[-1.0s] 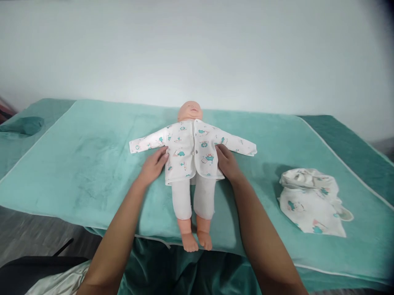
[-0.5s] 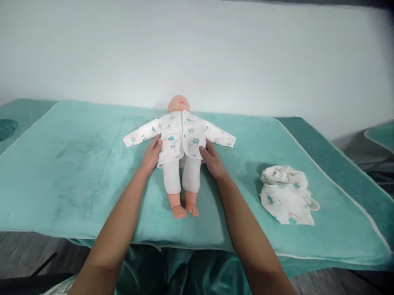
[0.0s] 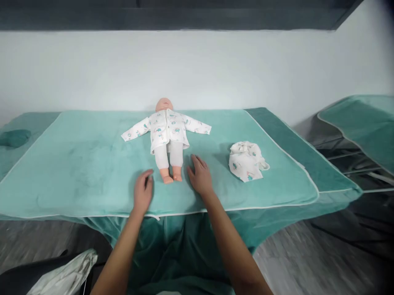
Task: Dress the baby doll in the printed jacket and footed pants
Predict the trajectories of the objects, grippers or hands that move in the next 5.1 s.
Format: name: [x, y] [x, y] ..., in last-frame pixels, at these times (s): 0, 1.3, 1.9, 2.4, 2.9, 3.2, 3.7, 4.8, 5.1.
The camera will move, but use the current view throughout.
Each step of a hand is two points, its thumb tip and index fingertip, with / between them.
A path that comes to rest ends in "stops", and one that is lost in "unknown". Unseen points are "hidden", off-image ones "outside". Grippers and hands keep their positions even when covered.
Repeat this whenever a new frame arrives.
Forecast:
printed baby pants: [247, 161] [247, 161] [244, 159] [179, 210] [174, 199] [161, 198] [161, 192] [155, 198] [160, 203]
left hand: [151, 179]/[153, 174] [215, 277]/[216, 286] [213, 279]/[213, 288] [164, 227]/[172, 216] [166, 198]/[167, 174] [159, 211]/[154, 173] [142, 182]/[144, 163] [152, 172]/[157, 158] [153, 180]/[161, 165]
right hand: [189, 167]/[191, 156] [205, 243]/[210, 226] [238, 168]/[251, 161] [183, 247]/[174, 228] [181, 216]/[173, 205] [172, 218]/[173, 217] [169, 176]/[167, 171] [159, 191]/[161, 182] [164, 151]/[160, 151]

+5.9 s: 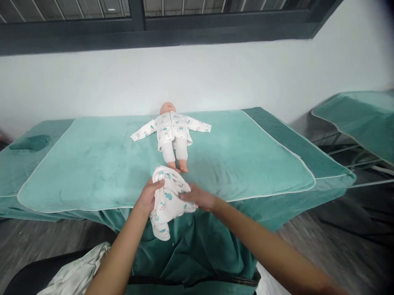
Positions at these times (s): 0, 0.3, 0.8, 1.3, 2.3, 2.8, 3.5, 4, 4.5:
printed baby pants: [169, 197] [177, 191] [181, 175] [184, 172] [182, 154] [178, 152] [178, 152] [176, 153] [183, 155]
left hand: [167, 181]/[170, 175] [177, 179]/[176, 174] [187, 159]/[182, 159] [193, 154]/[189, 153] [176, 138]/[174, 137] [173, 140]/[172, 144] [173, 141]/[172, 144] [172, 142]/[174, 143] [175, 145]/[176, 146]
right hand: [178, 194]/[172, 192] [193, 179]/[191, 177] [193, 161]/[189, 159] [194, 158]/[189, 154] [187, 135]/[186, 132] [178, 140]/[183, 139] [176, 142]/[176, 144] [181, 152]/[180, 153] [181, 146]/[182, 144]

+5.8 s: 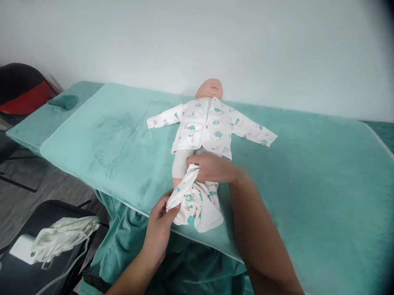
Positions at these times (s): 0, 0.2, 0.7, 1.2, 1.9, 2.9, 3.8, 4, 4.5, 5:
printed baby pants: [196, 202] [196, 201] [193, 191] [185, 186] [189, 188] [190, 189] [186, 191] [189, 191] [187, 193] [193, 191]
left hand: [179, 202]/[181, 198] [176, 199]/[177, 199] [169, 169]/[171, 170] [174, 158]/[173, 159] [174, 193]/[169, 203] [174, 187]/[172, 189] [170, 169]/[168, 177] [180, 183]/[171, 175] [180, 178]/[176, 168] [192, 179]/[181, 163]
right hand: [189, 176]/[195, 175] [188, 176]/[194, 174] [185, 173]/[196, 170] [183, 171]/[192, 171] [187, 173]/[194, 169] [189, 175]/[196, 170] [189, 180]/[188, 173] [188, 180]/[187, 172] [195, 183]/[188, 175] [194, 177]/[192, 172]

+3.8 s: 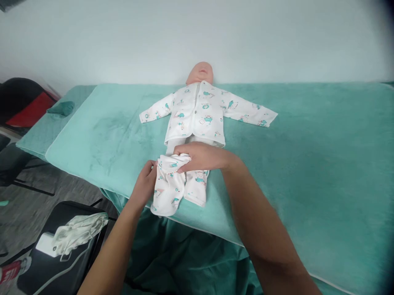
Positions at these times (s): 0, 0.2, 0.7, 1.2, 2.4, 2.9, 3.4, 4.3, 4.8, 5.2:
printed baby jacket: [196, 113] [196, 113] [196, 113] [196, 113] [196, 113] [196, 113] [196, 113] [201, 106] [198, 110] [198, 110]
printed baby pants: [177, 182] [180, 182] [178, 183] [182, 181] [182, 168] [182, 166] [183, 166] [188, 166] [186, 165] [182, 167]
left hand: [160, 161]/[160, 170] [168, 174]/[164, 167] [169, 170]/[168, 160] [178, 169]/[170, 154] [175, 153]/[176, 153] [167, 162]/[167, 161] [167, 157]/[164, 155] [166, 119]/[163, 122] [168, 146]/[168, 139] [162, 145]/[164, 152]
right hand: [179, 171]/[178, 164] [177, 170]/[177, 163] [185, 173]/[178, 166] [182, 167]/[180, 162] [179, 154]/[180, 147] [183, 149]/[183, 150] [182, 154]/[184, 151] [239, 112]/[245, 117] [214, 146]/[216, 148] [199, 154]/[201, 154]

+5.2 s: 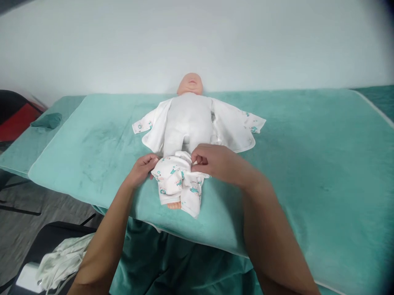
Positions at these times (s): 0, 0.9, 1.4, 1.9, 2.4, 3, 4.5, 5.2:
printed baby pants: [179, 180] [180, 184] [179, 185] [179, 182] [180, 180] [178, 157] [182, 158] [180, 160]
left hand: [157, 158]/[159, 165] [163, 177]/[164, 172] [161, 174]/[156, 173] [159, 168]/[156, 168] [162, 169]/[160, 168] [163, 126]/[160, 126] [168, 126]/[174, 123] [169, 127]/[175, 127]
right hand: [195, 167]/[197, 166] [194, 170]/[185, 165] [194, 174]/[191, 174] [202, 172]/[207, 182] [203, 170]/[204, 168] [203, 120]/[208, 125] [206, 120]/[210, 124] [199, 136]/[205, 133]

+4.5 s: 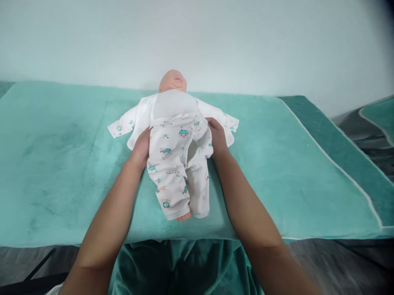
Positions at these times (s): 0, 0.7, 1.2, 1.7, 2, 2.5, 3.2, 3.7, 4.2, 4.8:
left hand: [161, 127]/[166, 124] [163, 128]/[166, 128] [159, 134]/[160, 135] [159, 130]/[162, 130] [160, 129]/[164, 127] [155, 128]/[154, 121] [151, 121]/[154, 124] [162, 118]/[157, 118] [161, 101]/[157, 102] [154, 112]/[158, 103]
right hand: [200, 120]/[202, 124] [197, 138]/[201, 133] [197, 128]/[200, 122] [197, 124]/[200, 121] [197, 124]/[198, 117] [198, 125]/[200, 118] [192, 108]/[201, 112] [183, 115]/[189, 111] [184, 98]/[191, 101] [195, 124]/[197, 121]

